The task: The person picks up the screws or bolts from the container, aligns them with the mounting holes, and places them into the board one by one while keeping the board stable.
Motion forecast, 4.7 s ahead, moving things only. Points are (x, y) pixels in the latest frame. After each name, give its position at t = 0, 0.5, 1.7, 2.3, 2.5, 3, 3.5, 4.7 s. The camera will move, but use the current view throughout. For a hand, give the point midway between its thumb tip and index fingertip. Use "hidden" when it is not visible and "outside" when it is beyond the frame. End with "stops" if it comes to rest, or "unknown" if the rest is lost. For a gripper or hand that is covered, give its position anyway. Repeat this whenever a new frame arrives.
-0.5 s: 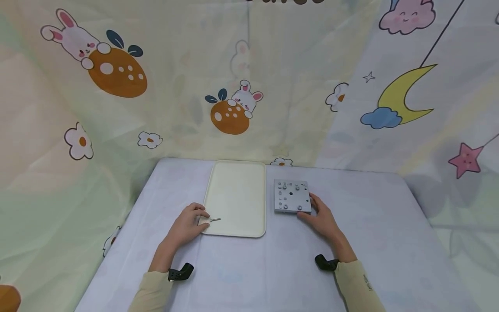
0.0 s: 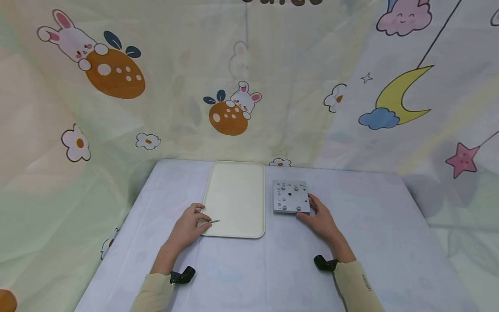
small metal screw: (214, 221) (211, 217) (263, 198) (290, 197) (296, 198) hidden hidden hidden
left hand: (211, 225) (212, 219) (264, 196) (292, 196) (298, 196) (307, 197) (311, 199) (283, 204)

